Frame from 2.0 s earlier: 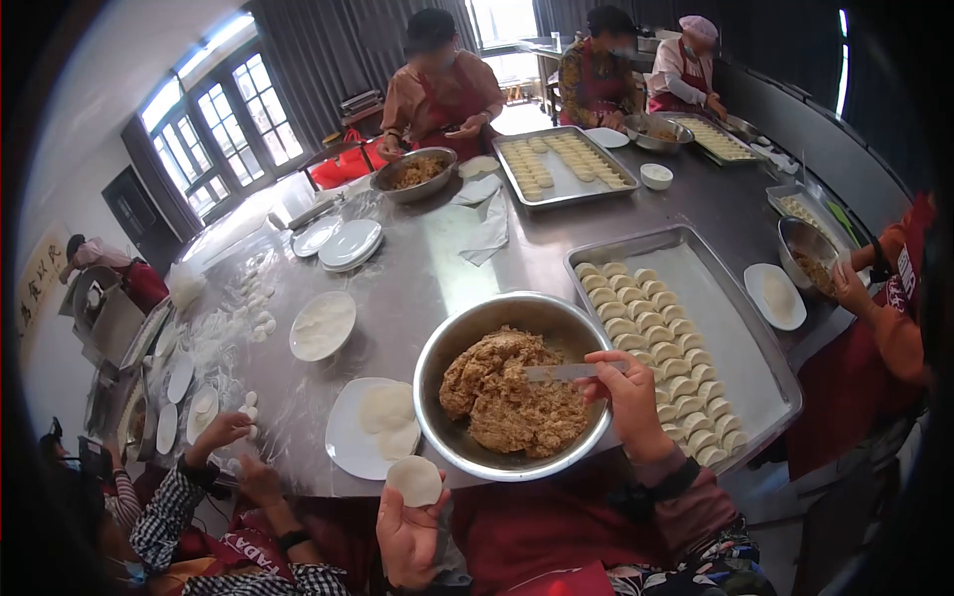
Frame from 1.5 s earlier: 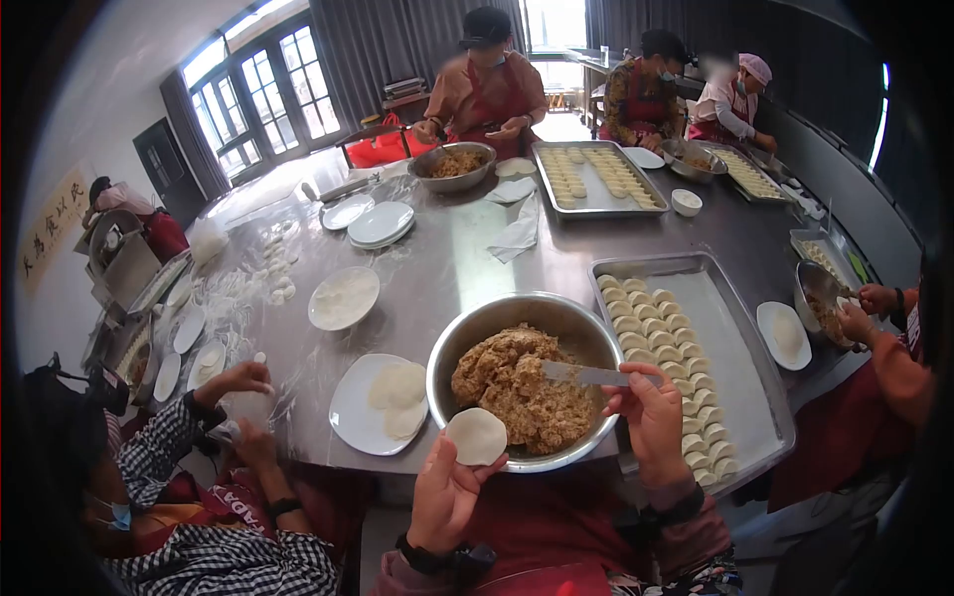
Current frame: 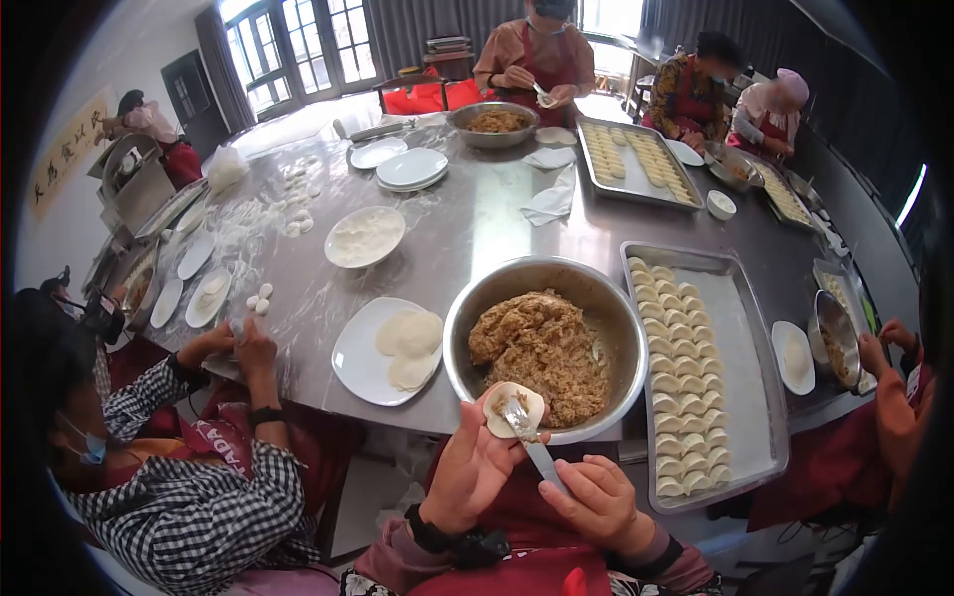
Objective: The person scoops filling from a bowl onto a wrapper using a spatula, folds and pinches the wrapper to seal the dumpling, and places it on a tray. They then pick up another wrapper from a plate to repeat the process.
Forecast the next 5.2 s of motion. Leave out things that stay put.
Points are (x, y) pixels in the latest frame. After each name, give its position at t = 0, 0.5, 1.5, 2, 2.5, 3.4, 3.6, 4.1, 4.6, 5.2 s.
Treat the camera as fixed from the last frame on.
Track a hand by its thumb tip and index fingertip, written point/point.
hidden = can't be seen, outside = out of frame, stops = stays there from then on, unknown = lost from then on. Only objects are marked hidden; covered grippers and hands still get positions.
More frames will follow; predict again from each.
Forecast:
flat metal spatula: (537, 450) (548, 427) (609, 386) (596, 386) (579, 395) (538, 430) (539, 431) (556, 430) (545, 435) (617, 416)
dumpling wrapper with filling: (513, 410) (491, 407) (437, 414) (448, 420) (497, 406) (481, 422) (483, 425) (491, 430) (501, 434) (459, 427)
left hand: (460, 402)/(514, 384) (436, 400)/(485, 383) (384, 409)/(428, 395) (399, 416)/(438, 402) (443, 399)/(487, 382) (426, 410)/(480, 395) (434, 411)/(487, 400) (446, 414)/(496, 404) (458, 418)/(502, 407) (404, 422)/(445, 405)
right hand: (561, 500)/(546, 485) (606, 449)/(596, 436) (630, 391)/(622, 383) (627, 383)/(616, 379) (630, 421)/(621, 407) (607, 435)/(592, 427) (601, 431)/(587, 425) (614, 433)/(600, 426) (609, 431)/(594, 424) (641, 423)/(639, 414)

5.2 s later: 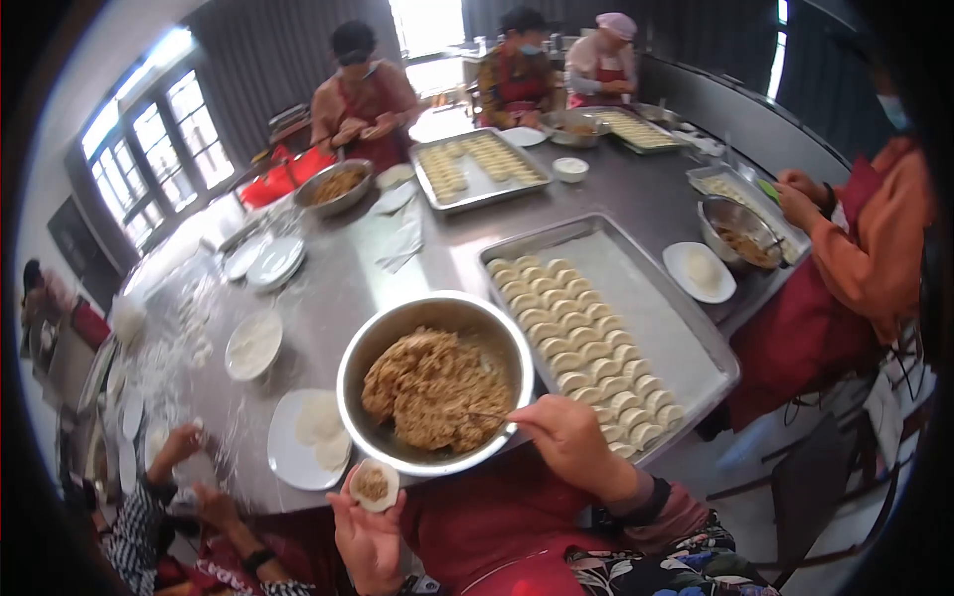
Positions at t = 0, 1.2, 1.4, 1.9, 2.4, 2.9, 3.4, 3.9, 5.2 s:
dumpling wrapper with filling: (374, 484) (461, 485) (462, 485) (461, 491) (446, 486) (449, 489) (447, 495) (441, 495) (449, 497)
left hand: (325, 496)/(355, 470) (412, 486)/(450, 467) (431, 489)/(459, 466) (462, 501)/(459, 469) (455, 505)/(435, 464) (463, 501)/(448, 469) (455, 500)/(450, 476) (447, 497)/(442, 471) (458, 504)/(435, 469)
right hand: (523, 421)/(517, 414) (486, 500)/(471, 489) (479, 496)/(476, 488) (481, 486)/(479, 472) (479, 490)/(475, 472) (477, 488)/(480, 477) (474, 490)/(473, 477) (468, 495)/(470, 487) (467, 493)/(469, 484)

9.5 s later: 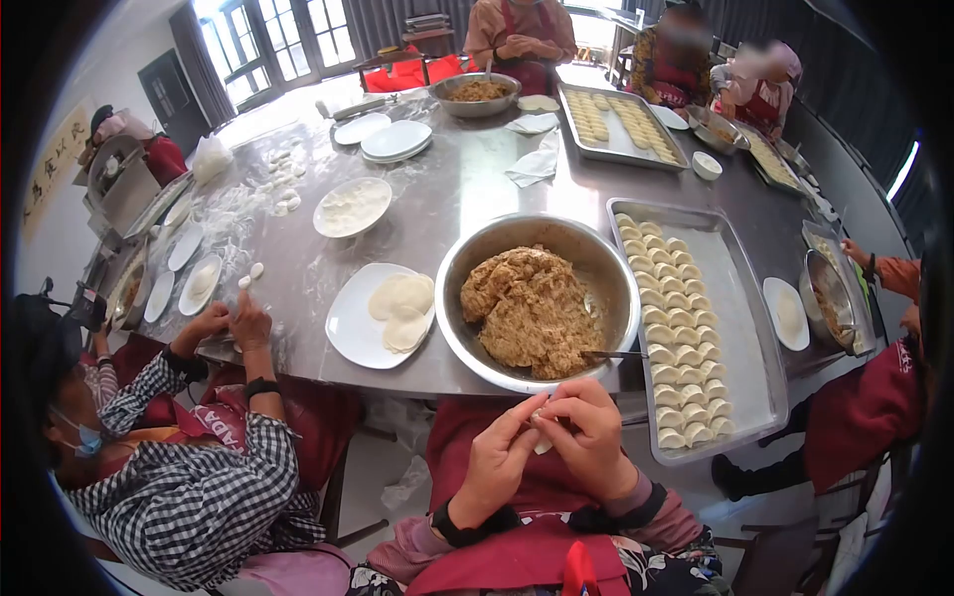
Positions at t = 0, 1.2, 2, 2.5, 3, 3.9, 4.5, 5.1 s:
dumpling wrapper with filling: (538, 431) (548, 438) (563, 403) (570, 410) (555, 421) (551, 429) (548, 434) (567, 419)
left hand: (535, 432)/(537, 394) (548, 444)/(548, 417) (534, 410)/(550, 378) (516, 393)/(563, 381) (519, 396)/(566, 385) (541, 402)/(578, 408) (534, 405)/(573, 409) (527, 388)/(578, 385)
right hand: (541, 420)/(549, 409) (546, 444)/(534, 434) (551, 409)/(549, 384) (572, 408)/(568, 384) (562, 416)/(559, 398) (552, 445)/(544, 438) (552, 444)/(547, 432) (569, 421)/(562, 399)

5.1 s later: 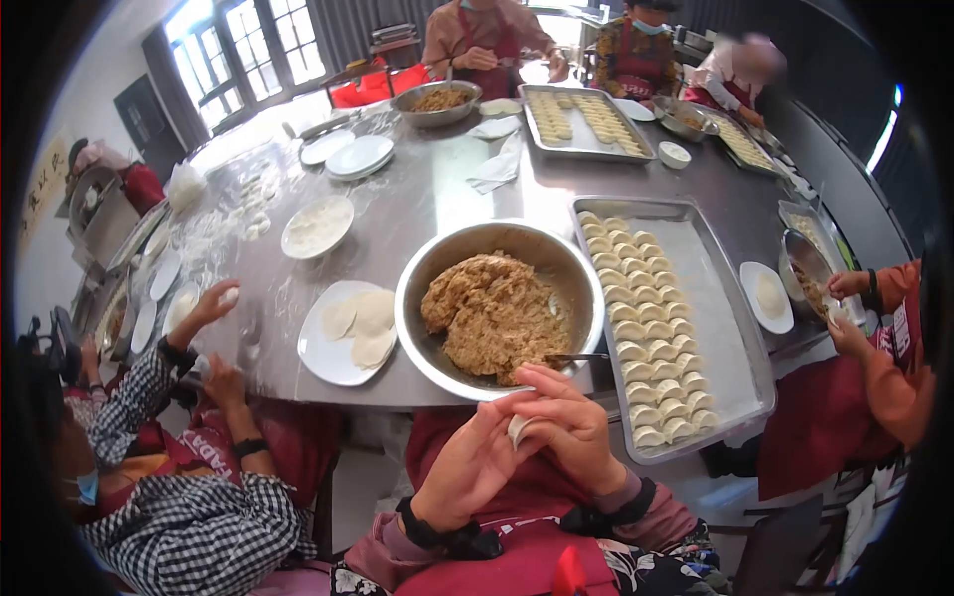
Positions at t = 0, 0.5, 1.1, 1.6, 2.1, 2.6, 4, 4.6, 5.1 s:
dumpling wrapper with filling: (523, 428) (546, 426) (543, 428) (537, 435) (556, 445) (656, 407) hidden hidden (639, 225)
left hand: (478, 399)/(534, 393) (492, 400)/(549, 393) (482, 402)/(538, 392) (491, 404)/(541, 396) (529, 408)/(564, 397) (566, 422)/(589, 413) unknown
right hand: (527, 430)/(517, 408) (554, 419)/(545, 398) (535, 437)/(540, 397) (530, 446)/(529, 414) (555, 454)/(545, 422) (652, 411)/(653, 386) unknown

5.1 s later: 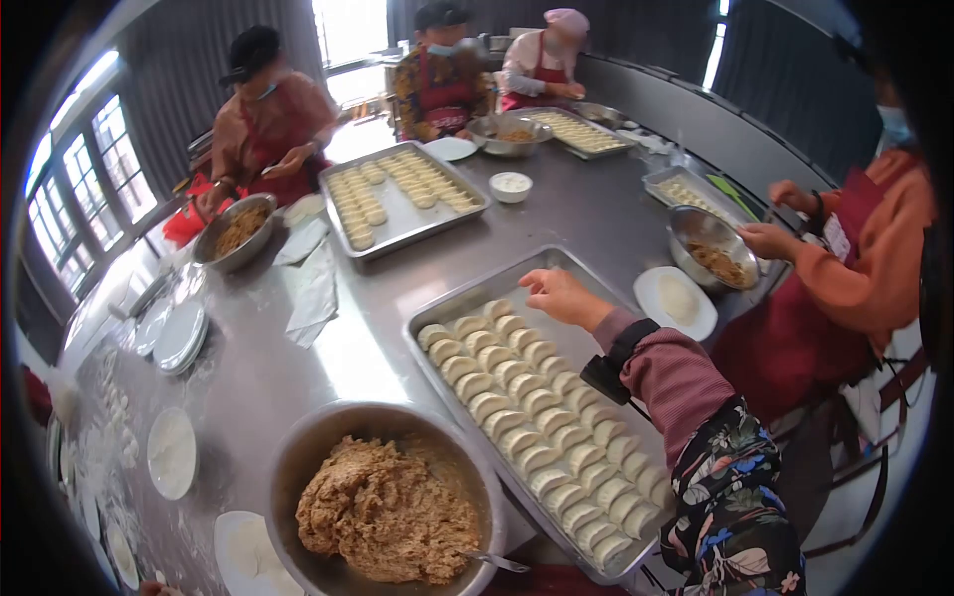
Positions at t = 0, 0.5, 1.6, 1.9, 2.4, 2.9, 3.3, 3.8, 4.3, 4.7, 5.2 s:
flat metal spatula: (498, 562) (498, 562) (498, 562) (498, 562) (498, 562) (483, 568) (486, 552) (475, 561) (448, 580) (458, 573) (466, 548)
round white dumpling wrapper: hidden hidden (258, 540) (258, 540) (257, 539) (253, 593) outside outside outside outside outside

